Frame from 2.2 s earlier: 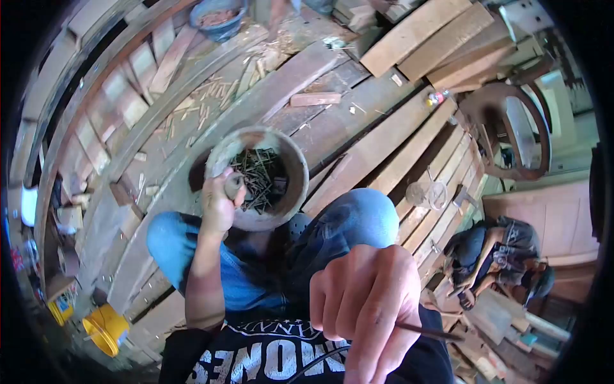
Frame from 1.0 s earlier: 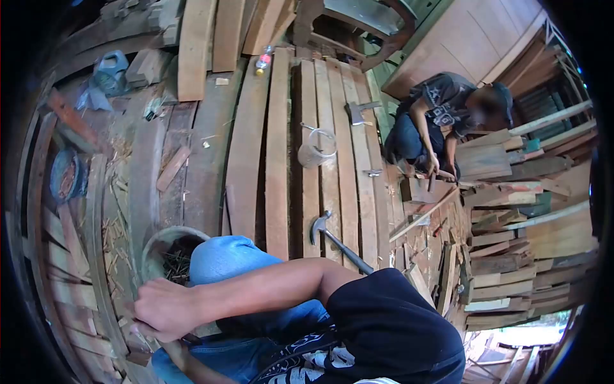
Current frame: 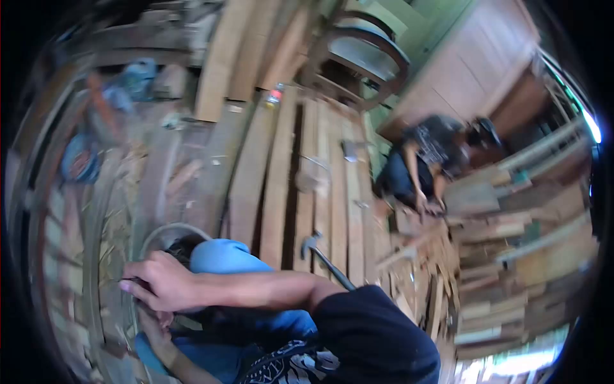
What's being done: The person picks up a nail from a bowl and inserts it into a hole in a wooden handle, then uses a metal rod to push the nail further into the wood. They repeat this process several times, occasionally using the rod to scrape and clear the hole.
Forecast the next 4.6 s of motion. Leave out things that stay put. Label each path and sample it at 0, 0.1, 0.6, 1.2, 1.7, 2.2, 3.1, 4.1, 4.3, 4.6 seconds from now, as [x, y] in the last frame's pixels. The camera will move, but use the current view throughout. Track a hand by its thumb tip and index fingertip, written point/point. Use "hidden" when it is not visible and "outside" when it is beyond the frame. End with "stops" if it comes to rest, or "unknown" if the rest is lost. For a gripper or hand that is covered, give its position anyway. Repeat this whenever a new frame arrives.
wooden handle with a hole in its end: hidden hidden [140, 308] [164, 322] [163, 313] [159, 311] [136, 310] [145, 311] [144, 310] [135, 307]
thin pointed metal rod: hidden hidden [141, 305] [167, 316] [162, 307] [156, 304] [133, 305] [134, 311] [139, 310] [127, 302]
left hand: [138, 296]/[155, 307] [136, 299]/[157, 305] [131, 303]/[154, 316] [141, 310]/[175, 329] [141, 305]/[173, 318] [136, 308]/[168, 317] [116, 307]/[146, 314] [125, 304]/[148, 308] [124, 304]/[149, 305] [116, 299]/[145, 313]
right hand: [128, 284]/[136, 282] [127, 304]/[131, 302] [147, 304]/[147, 301] [174, 314]/[172, 306] [174, 305]/[174, 298] [166, 297]/[166, 292] [139, 302]/[135, 297] [137, 307]/[139, 303] [142, 304]/[140, 301] [132, 301]/[129, 294]

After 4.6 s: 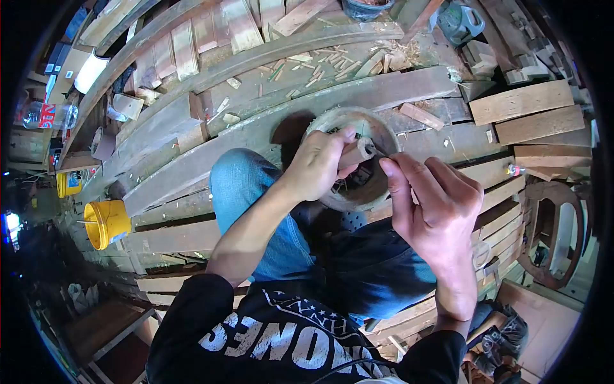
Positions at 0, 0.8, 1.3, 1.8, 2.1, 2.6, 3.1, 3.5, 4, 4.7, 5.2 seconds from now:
wooden handle with a hole in its end: [351, 155] [353, 153] [367, 186] [344, 161] [353, 166] [363, 180] [381, 190] [374, 193] [384, 204] [381, 194] [383, 207]
thin pointed metal rod: [382, 155] [383, 163] [519, 93] [372, 161] [371, 164] [398, 187] [423, 210] [409, 200] [406, 202] [405, 194] [417, 206]
left hand: [348, 121]/[345, 170] [349, 125]/[354, 156] [365, 167]/[348, 185] [339, 133]/[341, 174] [348, 144]/[345, 177] [354, 162]/[360, 186] [367, 168]/[375, 196] [372, 175]/[359, 205] [376, 180]/[373, 213] [374, 172]/[373, 214] [380, 180]/[374, 216]
right hand: [392, 165]/[403, 160] [394, 174]/[404, 171] [526, 112]/[516, 102] [384, 169]/[410, 187] [383, 169]/[407, 186] [450, 109]/[443, 117] [430, 217]/[440, 225] [422, 205]/[431, 214] [423, 209]/[440, 212] [414, 198]/[429, 204] [434, 210]/[444, 227]

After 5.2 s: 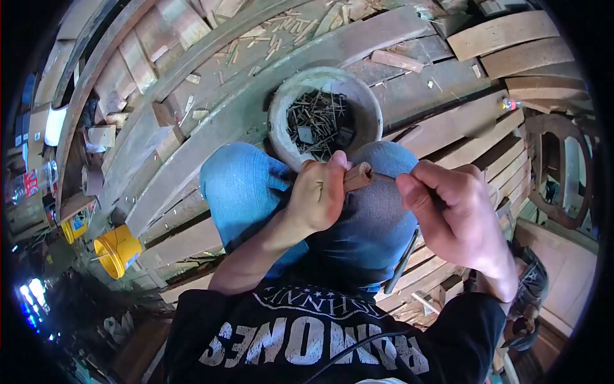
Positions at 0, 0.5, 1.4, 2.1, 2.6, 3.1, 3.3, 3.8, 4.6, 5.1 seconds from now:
wooden handle with a hole in its end: [352, 179] [325, 169] [328, 157] [354, 168] [339, 142] [294, 133] [294, 133] [290, 144] [322, 139] [296, 145]
thin pointed metal rod: [386, 177] hidden hidden [378, 172] [354, 141] [311, 131] [308, 131] [310, 141] [328, 106] [311, 148]
left hand: [339, 150]/[346, 189] [330, 170]/[335, 152] [321, 138]/[328, 148] [343, 140]/[339, 170] [325, 126]/[326, 154] [291, 126]/[286, 123] [280, 117]/[280, 140] [281, 131]/[281, 135] [316, 125]/[312, 148] [291, 124]/[290, 152]
right hand: [409, 179]/[426, 197] [414, 193]/[423, 192] [427, 181]/[420, 197] [393, 177]/[403, 188] [364, 143]/[376, 164] [319, 134]/[336, 151] [320, 129]/[334, 147] [328, 149]/[346, 161] [338, 115]/[348, 149] [327, 151]/[346, 167]

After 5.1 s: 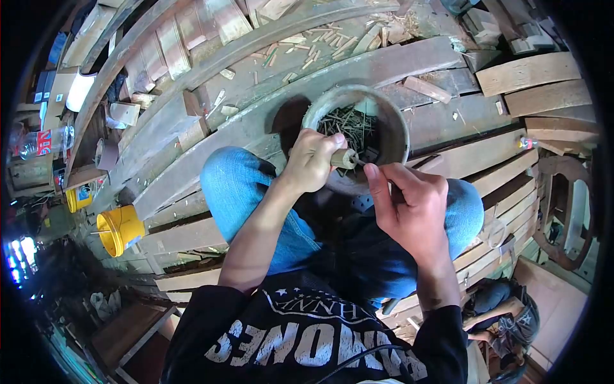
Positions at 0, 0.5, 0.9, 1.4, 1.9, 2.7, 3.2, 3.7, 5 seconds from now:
wooden handle with a hole in its end: [340, 157] [366, 159] [341, 150] [347, 153] [357, 144] [365, 118] [371, 139] [362, 125] [365, 153]
thin pointed metal rod: [361, 163] [397, 147] [376, 150] [370, 157] [378, 147] [400, 146] [395, 146] [419, 133] [388, 164]
left hand: [339, 137]/[330, 164] [357, 143]/[342, 157] [341, 127]/[334, 163] [344, 128]/[337, 155] [350, 127]/[346, 144] [363, 92]/[352, 118] [373, 116]/[356, 129] [369, 108]/[354, 120] [366, 137]/[349, 144]
right hand: [375, 168]/[389, 186] [406, 156]/[403, 186] [386, 154]/[391, 177] [381, 163]/[390, 172] [387, 152]/[393, 171] [407, 152]/[409, 165] [407, 150]/[411, 158] [426, 142]/[424, 154] [396, 168]/[403, 171]

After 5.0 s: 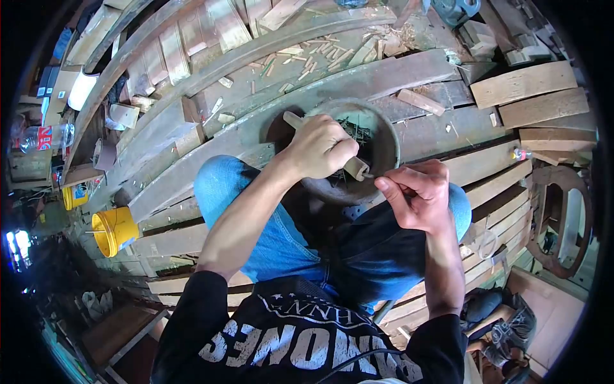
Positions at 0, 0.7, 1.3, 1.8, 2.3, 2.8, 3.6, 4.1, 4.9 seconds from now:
wooden handle with a hole in its end: [351, 165] [345, 147] [347, 153] [362, 154] [365, 154] [353, 151] [349, 161] [347, 167] [339, 158]
thin pointed metal rod: [371, 177] [362, 160] [372, 158] [381, 158] [378, 160] [365, 149] hidden hidden hidden
left hand: [352, 150]/[336, 156] [341, 129]/[325, 137] [342, 168]/[353, 147] [364, 138]/[364, 168] [366, 134]/[351, 164] [363, 129]/[342, 167] [349, 141]/[364, 154] [358, 105]/[365, 133] [341, 105]/[348, 136]
right hand: [379, 181]/[386, 183] [370, 164]/[382, 175] [379, 163]/[388, 182] [388, 165]/[397, 179] [385, 166]/[398, 178] [376, 159]/[396, 167] [370, 170]/[382, 142] [405, 147]/[419, 128] [407, 156]/[413, 136]

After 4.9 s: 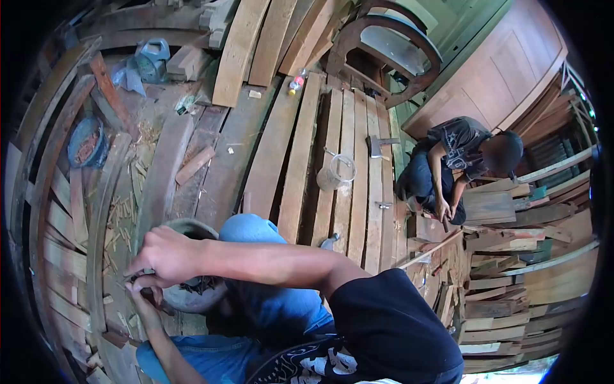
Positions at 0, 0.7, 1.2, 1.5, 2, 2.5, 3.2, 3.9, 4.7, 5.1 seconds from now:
wooden handle with a hole in its end: [156, 302] [158, 302] [157, 289] [161, 291] [160, 287] [156, 288] [146, 283] [149, 283] [155, 290] [148, 294]
left hand: [122, 282]/[147, 285] [125, 274]/[152, 287] [118, 267]/[139, 260] [116, 279]/[129, 260] [125, 276]/[123, 255] [120, 269]/[124, 254] [105, 279]/[115, 254] [109, 272]/[121, 254] [120, 269]/[121, 259] [114, 278]/[113, 265]
right hand: [141, 288]/[133, 274] [150, 283]/[142, 269] [152, 274]/[148, 262] [152, 276]/[150, 268] [149, 267]/[152, 257] [145, 266]/[151, 255] [167, 253]/[165, 247] [398, 350]/[377, 359] [113, 271]/[130, 265] [132, 273]/[136, 260]

